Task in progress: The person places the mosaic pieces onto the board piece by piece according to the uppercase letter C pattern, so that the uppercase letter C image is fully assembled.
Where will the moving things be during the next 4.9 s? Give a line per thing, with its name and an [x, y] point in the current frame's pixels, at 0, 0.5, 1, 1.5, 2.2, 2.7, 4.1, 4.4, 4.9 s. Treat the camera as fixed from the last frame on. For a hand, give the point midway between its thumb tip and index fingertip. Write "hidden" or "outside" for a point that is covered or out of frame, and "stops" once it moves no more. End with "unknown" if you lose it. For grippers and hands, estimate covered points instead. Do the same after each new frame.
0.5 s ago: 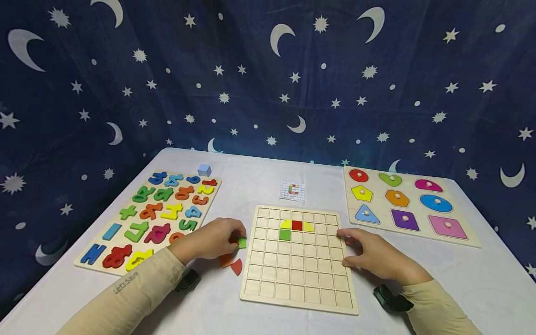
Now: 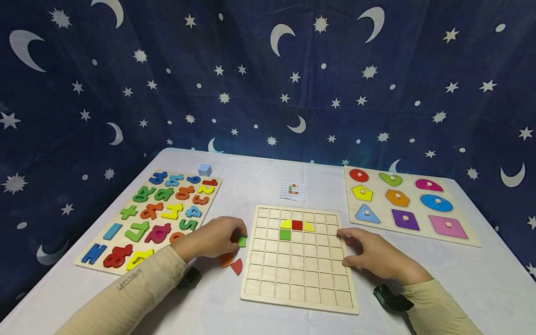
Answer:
green square tile: [242, 242] [249, 239] [266, 246] [279, 249] [284, 248] stops
left hand: [244, 245] [251, 242] [268, 248] [281, 252] [287, 251] [287, 250] [258, 234] [244, 235] [234, 242]

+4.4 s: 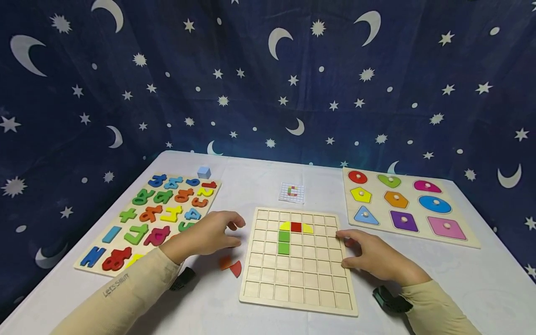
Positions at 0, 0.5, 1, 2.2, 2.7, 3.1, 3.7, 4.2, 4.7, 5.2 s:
red quarter-circle tile: hidden [232, 244] [232, 244] [243, 245] [264, 252] [274, 255] [283, 262] stops
left hand: [243, 237] [233, 244] [232, 246] [247, 246] [268, 254] [279, 258] [287, 265] [288, 264] [286, 260] [286, 260]

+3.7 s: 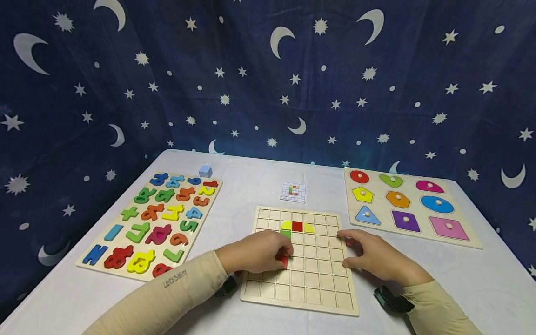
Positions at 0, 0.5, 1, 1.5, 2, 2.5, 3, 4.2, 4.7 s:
orange square tile: [226, 262] [226, 262] [226, 262] [226, 262] [226, 262] [226, 262] [226, 262] [229, 255] [230, 247]
left hand: [288, 264] [289, 263] [287, 259] [287, 259] [284, 256] [264, 248] [241, 247] [230, 258] [232, 252]

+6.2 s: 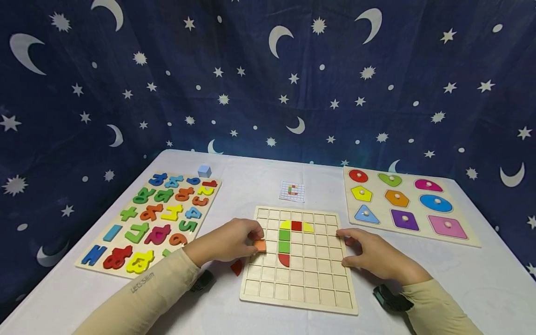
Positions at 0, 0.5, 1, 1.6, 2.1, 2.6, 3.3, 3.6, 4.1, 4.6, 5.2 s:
orange square tile: [260, 246] [279, 252] [290, 257] [294, 262] stops
left hand: [261, 248] [281, 254] [292, 260] [295, 263] [297, 264] [298, 265] [298, 264] [297, 266] [284, 257] [255, 252] [241, 260]

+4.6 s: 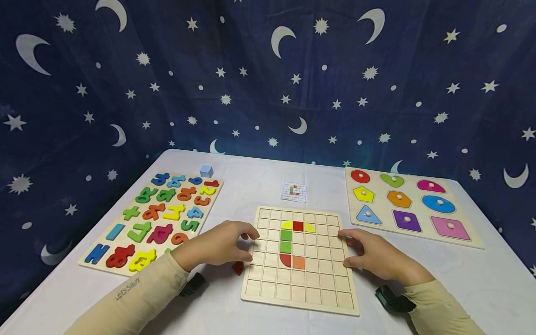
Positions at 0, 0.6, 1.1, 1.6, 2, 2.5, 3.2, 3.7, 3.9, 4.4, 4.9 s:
red quarter-circle tile: [238, 268] [238, 268] [238, 268] [239, 265] [240, 261] [241, 255] [242, 247] [264, 245] [274, 245] [293, 252] [306, 260]
left hand: [256, 252] [242, 260] [242, 264] [243, 266] [242, 263] [242, 259] [242, 251] [267, 248] [277, 249] [297, 254] [308, 263]

